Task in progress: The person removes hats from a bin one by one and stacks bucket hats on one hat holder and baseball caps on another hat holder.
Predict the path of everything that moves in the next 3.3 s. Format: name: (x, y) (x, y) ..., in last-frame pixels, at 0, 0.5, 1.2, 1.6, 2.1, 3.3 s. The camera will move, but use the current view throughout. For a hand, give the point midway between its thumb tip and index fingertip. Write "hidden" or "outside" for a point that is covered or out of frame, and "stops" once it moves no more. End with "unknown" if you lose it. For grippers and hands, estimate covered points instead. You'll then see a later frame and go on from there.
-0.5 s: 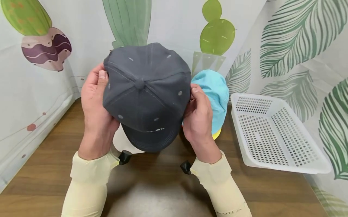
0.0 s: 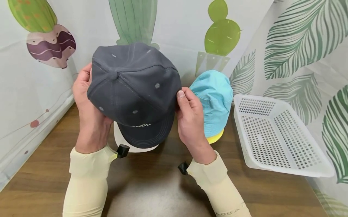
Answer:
dark gray Colorado baseball cap: (136, 95) (138, 96) (141, 100) (141, 104) (140, 106) (140, 111)
left hand: (98, 63) (103, 70) (111, 77) (114, 83) (113, 87) (114, 94)
right hand: (171, 92) (165, 88) (164, 93) (163, 97) (163, 101) (162, 108)

